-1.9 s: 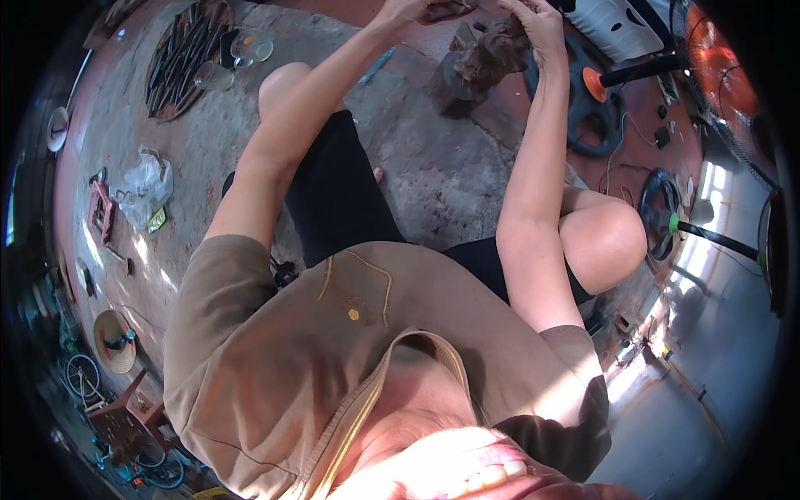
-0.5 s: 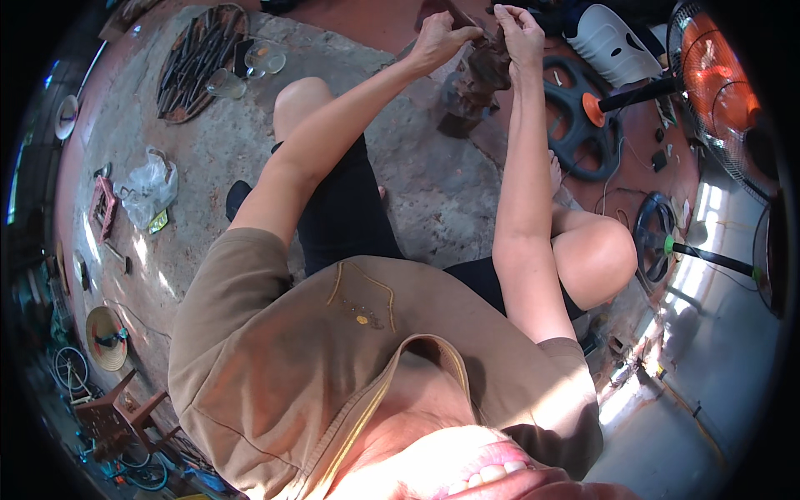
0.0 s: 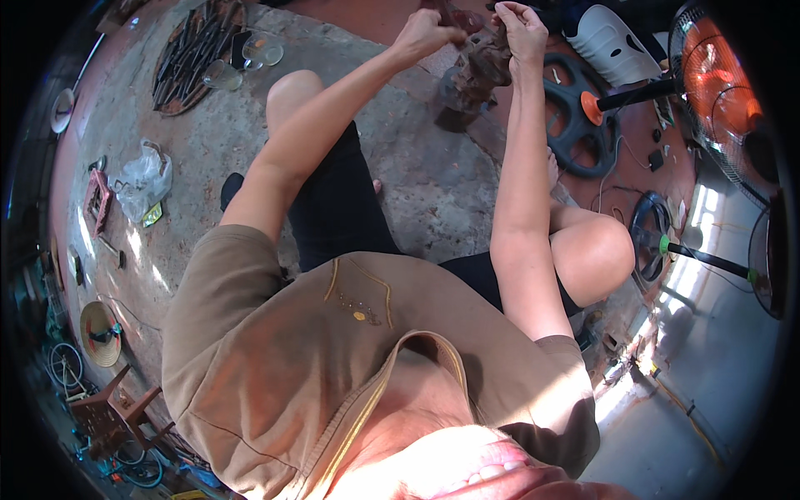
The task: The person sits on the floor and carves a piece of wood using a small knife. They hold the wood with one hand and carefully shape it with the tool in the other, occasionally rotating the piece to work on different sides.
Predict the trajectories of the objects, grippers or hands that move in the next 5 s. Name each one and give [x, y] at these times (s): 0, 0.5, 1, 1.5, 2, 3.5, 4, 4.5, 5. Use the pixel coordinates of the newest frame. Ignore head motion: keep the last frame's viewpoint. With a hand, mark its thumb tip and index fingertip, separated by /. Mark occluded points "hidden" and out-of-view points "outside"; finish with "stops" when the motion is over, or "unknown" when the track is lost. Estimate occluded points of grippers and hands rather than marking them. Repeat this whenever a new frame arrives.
dark carved wooden figurine: [476, 75] [475, 75] [486, 83] [491, 89] [489, 100] [488, 89] [489, 90] [487, 89] [483, 93]
wooden-handled carving knife: [448, 18] [455, 17] [454, 14] [488, 29] [480, 33] [484, 25] [472, 15] [483, 21] [486, 23]
left hand: [464, 36]/[456, 33] [469, 43]/[458, 38] [467, 22]/[463, 23] [506, 57]/[500, 48] [505, 58]/[501, 52] [502, 53]/[486, 49] [495, 42]/[488, 40] [500, 48]/[487, 46] [500, 50]/[485, 44]
right hand: [497, 5]/[497, 4] [499, 7]/[502, 5] [516, 22]/[521, 16] [531, 21]/[532, 16] [530, 27]/[531, 24] [530, 24]/[531, 22] [530, 25]/[530, 22] [535, 25]/[533, 23] [541, 35]/[529, 36]

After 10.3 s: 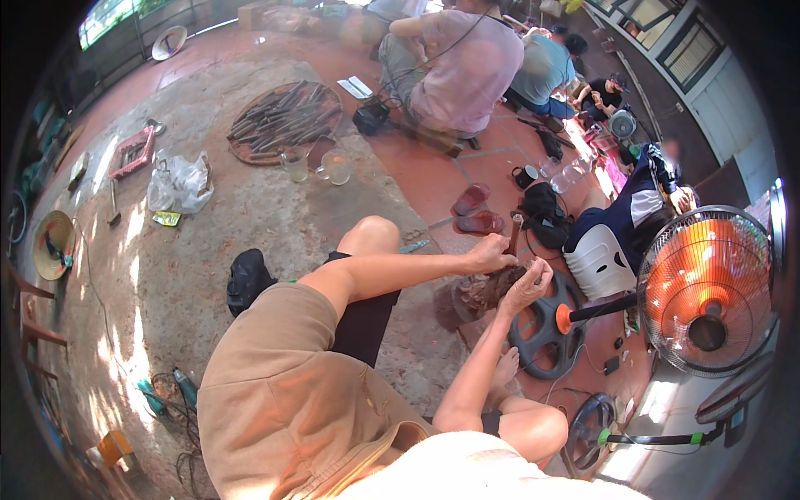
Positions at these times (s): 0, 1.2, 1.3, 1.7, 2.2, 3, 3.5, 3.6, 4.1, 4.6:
wooden-handled carving knife: [514, 236] [513, 258] [506, 228] [507, 239] [508, 242] [507, 243] [510, 252] [512, 254] [508, 243] [510, 253]
left hand: [515, 262]/[506, 255] [503, 282]/[498, 270] [507, 256]/[503, 253] [514, 251]/[509, 253] [510, 258]/[507, 248] [509, 260]/[502, 258] [512, 270]/[506, 263] [512, 268]/[507, 261] [513, 258]/[506, 254] [509, 278]/[503, 276]
right hand: [541, 262]/[536, 262] [551, 266]/[541, 256] [549, 261]/[539, 252] [559, 268]/[539, 257] [560, 270]/[540, 258] [554, 278]/[538, 271] stops

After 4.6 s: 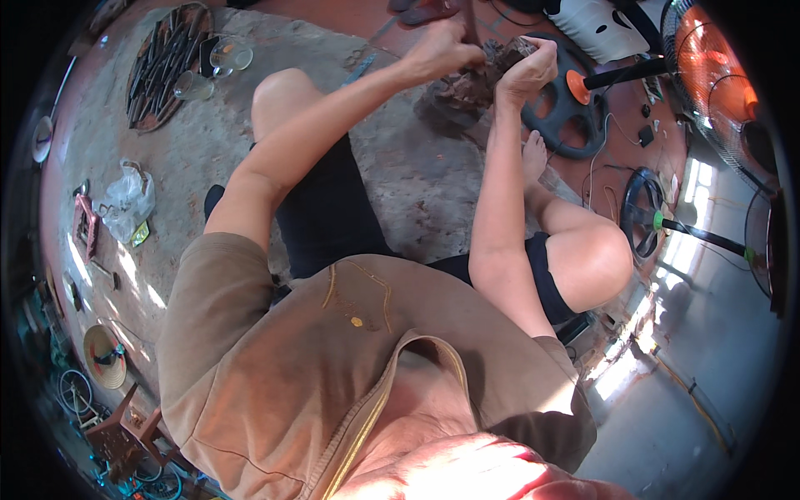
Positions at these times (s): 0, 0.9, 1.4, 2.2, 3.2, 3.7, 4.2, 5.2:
wooden-handled carving knife: [471, 25] [467, 17] [459, 21] [445, 13] [430, 5] [419, 1] [466, 15] [467, 15]
left hand: [486, 55]/[478, 55] [460, 38]/[459, 31] [457, 38]/[455, 27] [458, 32]/[459, 24] [422, 12]/[410, 6] [431, 7]/[425, 8] [481, 33]/[473, 27] [479, 30]/[466, 26]
right hand: [547, 44]/[525, 43] [538, 31]/[512, 32] [542, 31]/[516, 30] [545, 38]/[519, 37] [548, 40]/[521, 40] [542, 37]/[514, 39] [540, 38]/[517, 42] [537, 38]/[521, 41]

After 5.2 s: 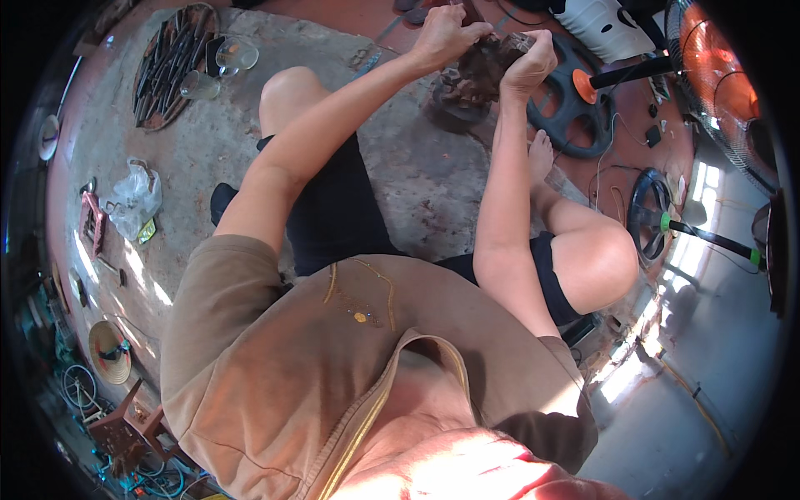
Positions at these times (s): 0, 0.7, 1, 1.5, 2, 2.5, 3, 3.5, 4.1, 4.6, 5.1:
wooden-handled carving knife: [472, 14] [465, 7] [469, 12] [465, 7] [463, 9] [443, 8] [484, 17] [490, 23] [480, 12] [468, 10] [478, 13]
left hand: [484, 29]/[472, 25] [485, 20]/[476, 23] [484, 34]/[464, 32] [488, 26]/[476, 28] [489, 32]/[478, 35] [463, 19]/[461, 23] [489, 37]/[484, 29] [489, 39]/[489, 29] [493, 38]/[482, 27] [487, 32]/[470, 28] [492, 38]/[477, 30]
right hand: [541, 36]/[526, 40] [539, 35]/[531, 37] [541, 42]/[528, 45] [544, 43]/[528, 45] [542, 38]/[526, 42] [553, 32]/[523, 32] [543, 20]/[514, 25] stops

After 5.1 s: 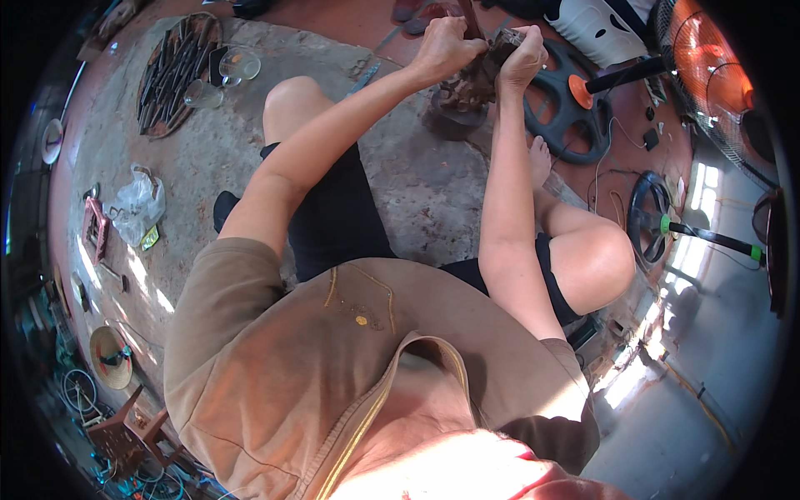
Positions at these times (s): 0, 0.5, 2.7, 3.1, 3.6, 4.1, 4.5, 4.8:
dark carved wooden figurine: [472, 85] [472, 83] [482, 77] [493, 73] [490, 72] [485, 68] [470, 67] [474, 57]
wooden-handled carving knife: [471, 21] [470, 20] [424, 56] [431, 58] [454, 81] [427, 67] [395, 52] [389, 66]
left hand: [486, 46]/[471, 39] [482, 41]/[470, 35] [459, 67]/[456, 65] [466, 65]/[461, 61] [481, 85]/[479, 82] [463, 73]/[461, 73] [435, 50]/[432, 49] [421, 58]/[418, 58]
right hand: [533, 30]/[511, 32] [531, 31]/[513, 32] [523, 20]/[502, 26] [513, 16]/[502, 12] [495, 29]/[506, 34] [488, 24]/[502, 32] [483, 30]/[500, 39] [487, 58]/[486, 38]

